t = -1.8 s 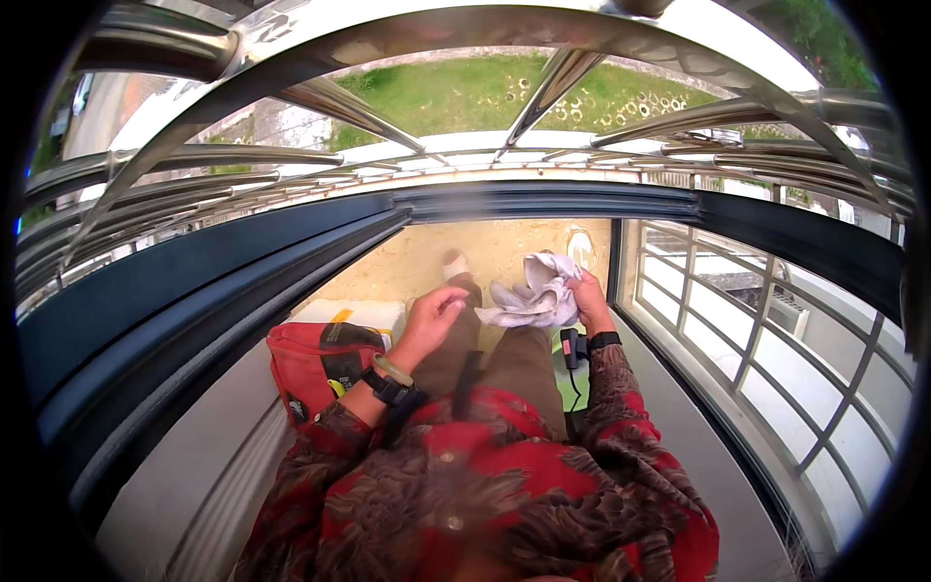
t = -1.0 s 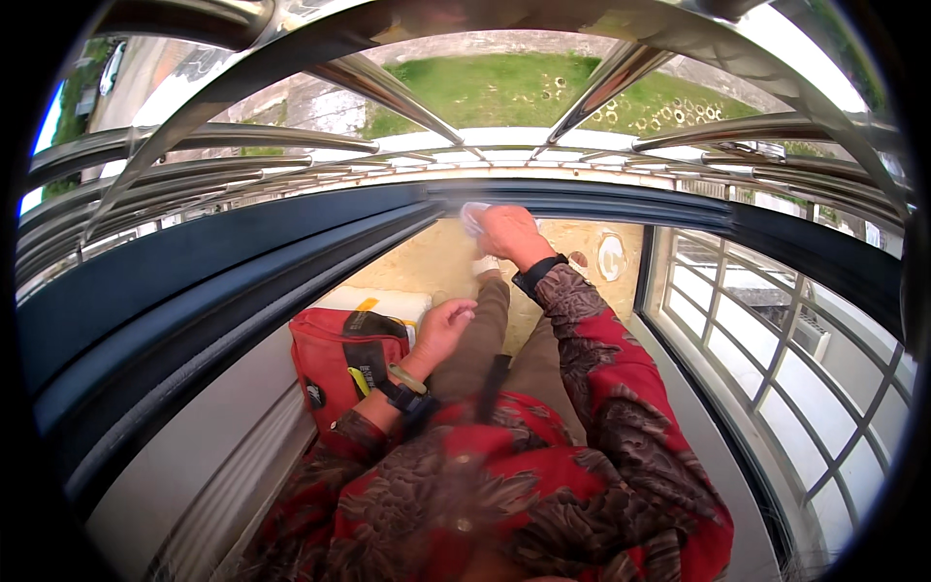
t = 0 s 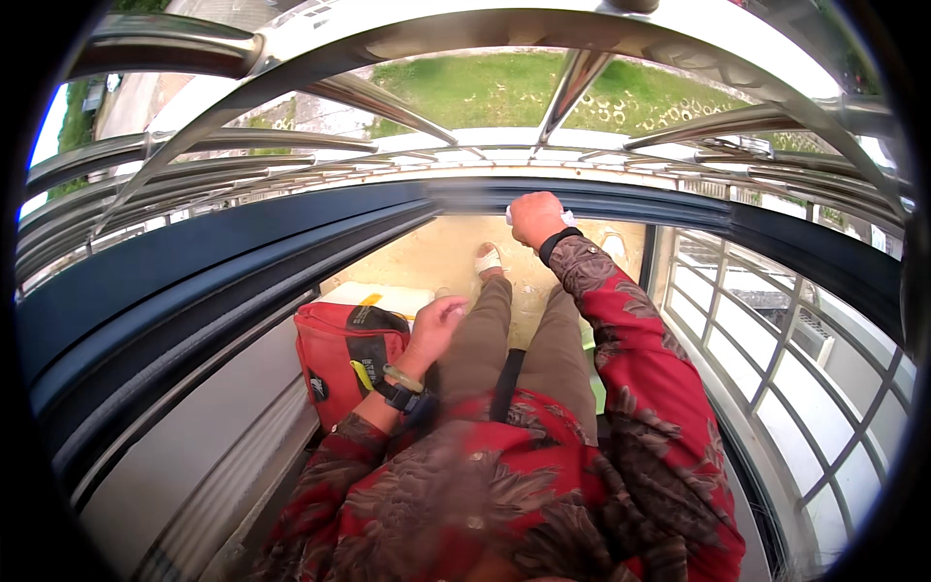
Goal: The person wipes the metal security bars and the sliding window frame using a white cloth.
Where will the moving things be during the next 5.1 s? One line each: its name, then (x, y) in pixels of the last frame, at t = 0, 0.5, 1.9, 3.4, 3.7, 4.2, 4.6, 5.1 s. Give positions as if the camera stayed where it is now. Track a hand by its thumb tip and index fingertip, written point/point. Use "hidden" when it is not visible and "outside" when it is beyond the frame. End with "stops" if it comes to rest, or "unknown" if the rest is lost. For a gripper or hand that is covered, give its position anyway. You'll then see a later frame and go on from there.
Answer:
white cleaning cloth: (515, 214) (645, 238) (689, 320) (685, 304) (688, 285) (675, 274) (641, 273) (574, 261)
left hand: (460, 310)/(464, 301) (497, 315)/(502, 305) (641, 216)/(660, 219) (663, 290)/(654, 301) (684, 313)/(683, 302) (675, 287)/(677, 277) (637, 281)/(642, 271) (550, 288)/(552, 266)
right hand: (526, 227)/(529, 220) (650, 232)/(650, 226) (699, 327)/(700, 310) (712, 302)/(718, 277) (712, 253)/(723, 237) (703, 230)/(704, 229) (672, 228)/(676, 226) (610, 231)/(616, 226)

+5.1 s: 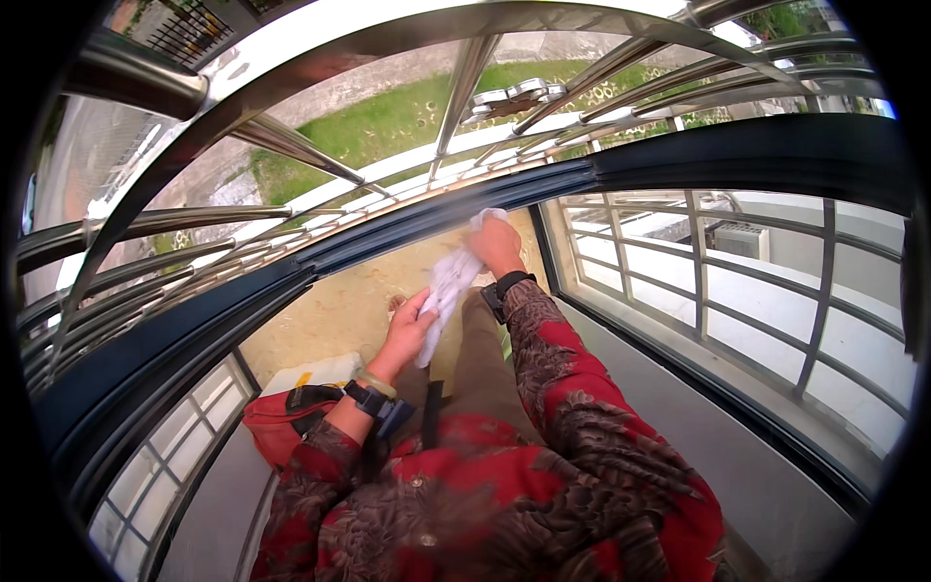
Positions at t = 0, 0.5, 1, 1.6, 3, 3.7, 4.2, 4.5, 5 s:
white cleaning cloth: (451, 276) (503, 298) (547, 295) (559, 301) hidden (565, 309) (566, 293) (573, 292) (543, 302)
left hand: (434, 310)/(431, 290) (463, 344)/(471, 325) (467, 230)/(491, 215) (463, 220)/(483, 216) (491, 203)/(501, 191) (460, 153)/(457, 149) (523, 290)/(532, 291) (544, 331)/(550, 309) (511, 295)/(530, 292)
right hand: (476, 235)/(482, 227) (536, 294)/(519, 264) (573, 300)/(557, 271) (583, 304)/(567, 277) unknown

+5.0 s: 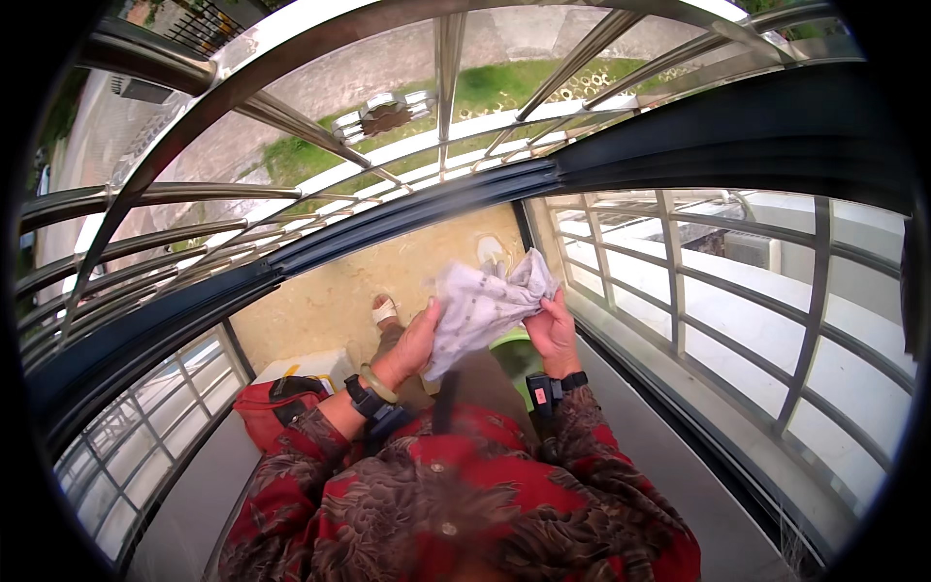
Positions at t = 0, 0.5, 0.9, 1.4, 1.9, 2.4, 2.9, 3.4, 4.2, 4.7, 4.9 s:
white cleaning cloth: (483, 308) (502, 321) (455, 325) (471, 315) (509, 276) (510, 253) (500, 256) (394, 293) (350, 302) (418, 343) (436, 386)
left hand: (440, 301)/(468, 299) (530, 380)/(537, 369) (507, 411)/(477, 392) (489, 447)/(475, 439) (501, 415)/(481, 409) (525, 335)/(518, 341) (488, 344)/(487, 346) (363, 382)/(374, 381) (336, 399)/(348, 394) (396, 292)/(398, 304) (348, 229)/(349, 234)
right hand: (547, 297)/(544, 271) (516, 314)/(510, 316) (453, 280)/(432, 278) (490, 251)/(477, 243) (535, 204)/(545, 191) (533, 175)/(539, 166) (527, 174)/(531, 168) (432, 202)/(439, 196) (389, 221)/(387, 219) (433, 315)/(409, 324) (440, 359)/(421, 363)

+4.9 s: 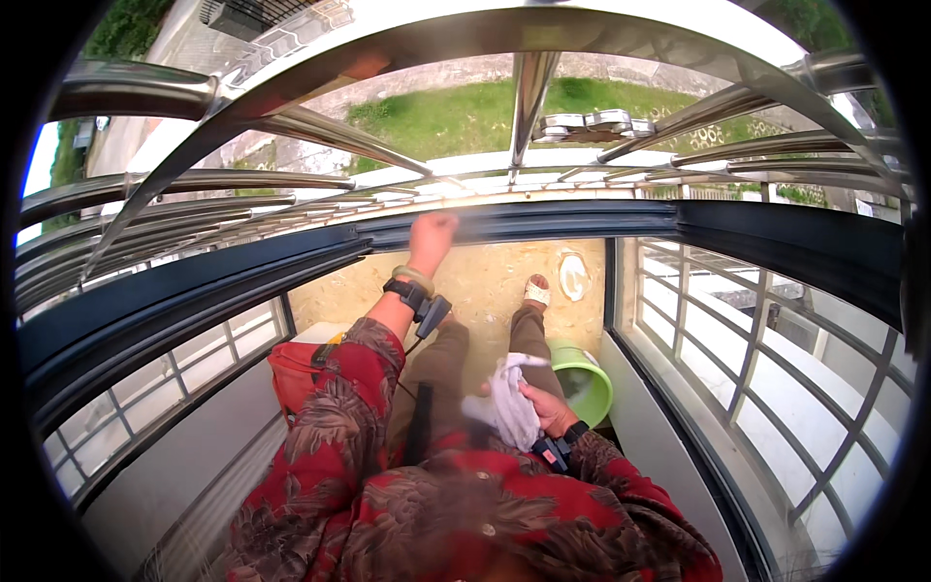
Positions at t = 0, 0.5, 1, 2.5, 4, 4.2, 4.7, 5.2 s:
white cleaning cloth: (508, 402) (543, 386) (570, 377) (589, 341) (392, 303) (394, 301) (456, 296) (386, 291)
left hand: (457, 219)/(454, 223) (459, 217)/(450, 219) (449, 214)/(450, 217) (529, 289)/(535, 271) (388, 342)/(392, 324) (383, 336)/(387, 320) (427, 336)/(434, 320) (391, 341)/(395, 323)
right hand: (521, 377)/(497, 374) (560, 371)/(534, 369) (592, 361)/(568, 355) (615, 337)/(589, 316) (385, 246)/(371, 222) (387, 249)/(375, 223) (472, 241)/(465, 210) (389, 224)/(380, 210)

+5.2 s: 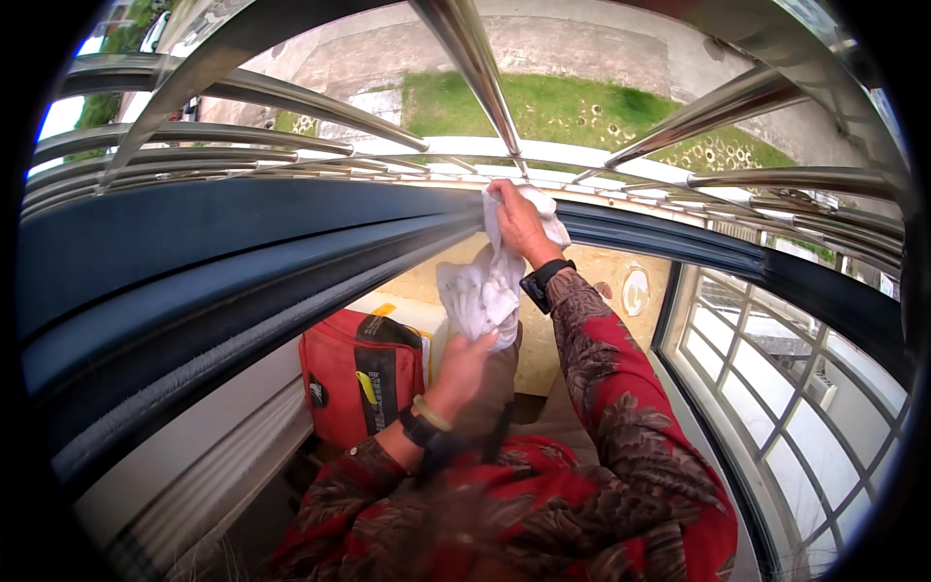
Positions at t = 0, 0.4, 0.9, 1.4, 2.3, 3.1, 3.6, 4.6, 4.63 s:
white cleaning cloth: (492, 276) (507, 287) (507, 282) (595, 277) (665, 383) (530, 337) (520, 315) (464, 340) (459, 349)
left hand: (492, 333)/(496, 314) (502, 334)/(509, 322) (505, 326)/(510, 310) (576, 327)/(578, 311) (691, 462)/(703, 441) (517, 465)/(527, 440) (530, 414)/(535, 389) (504, 448)/(495, 418) (503, 448)/(495, 418)
right hand: (503, 202)/(497, 185) (485, 198)/(464, 167) (491, 211)/(464, 181) (647, 232)/(633, 201) (649, 331)/(637, 324) (533, 233)/(525, 233) (486, 230)/(478, 224) (370, 278)/(380, 286) (349, 286)/(363, 302)

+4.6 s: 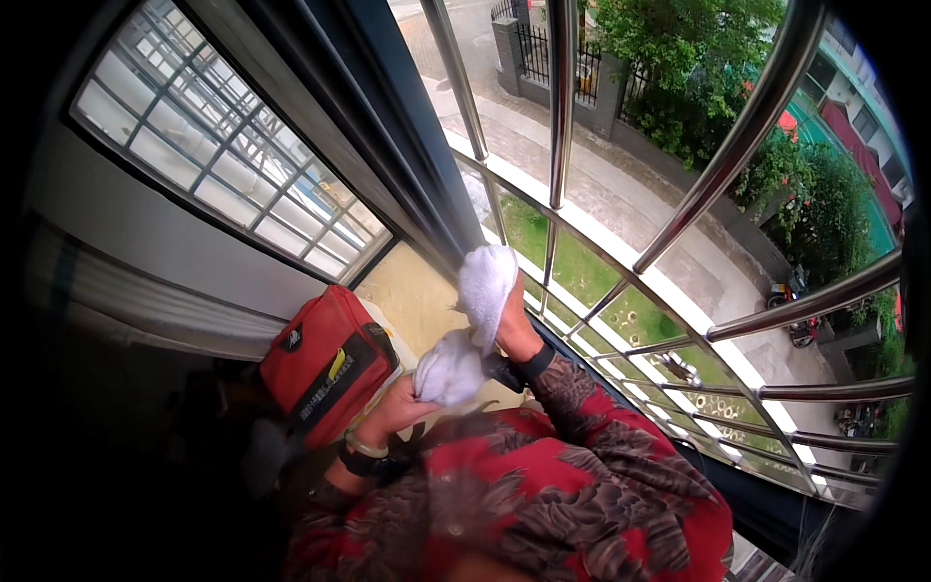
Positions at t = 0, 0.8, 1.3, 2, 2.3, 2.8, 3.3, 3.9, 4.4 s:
white cleaning cloth: (473, 327) (445, 198) outside (387, 186) (447, 318) (431, 219) outside (294, 64) (437, 289)
left hand: (443, 405)/(452, 386) (411, 381)/(414, 344) (168, 188)/(177, 119) (355, 347)/(360, 326) (369, 375)/(374, 359) (314, 359)/(313, 328) (242, 264)/(233, 182) (309, 288)/(307, 242) (348, 338)/(351, 314)
right hand: (463, 268)/(461, 278) (389, 53)/outside unknown

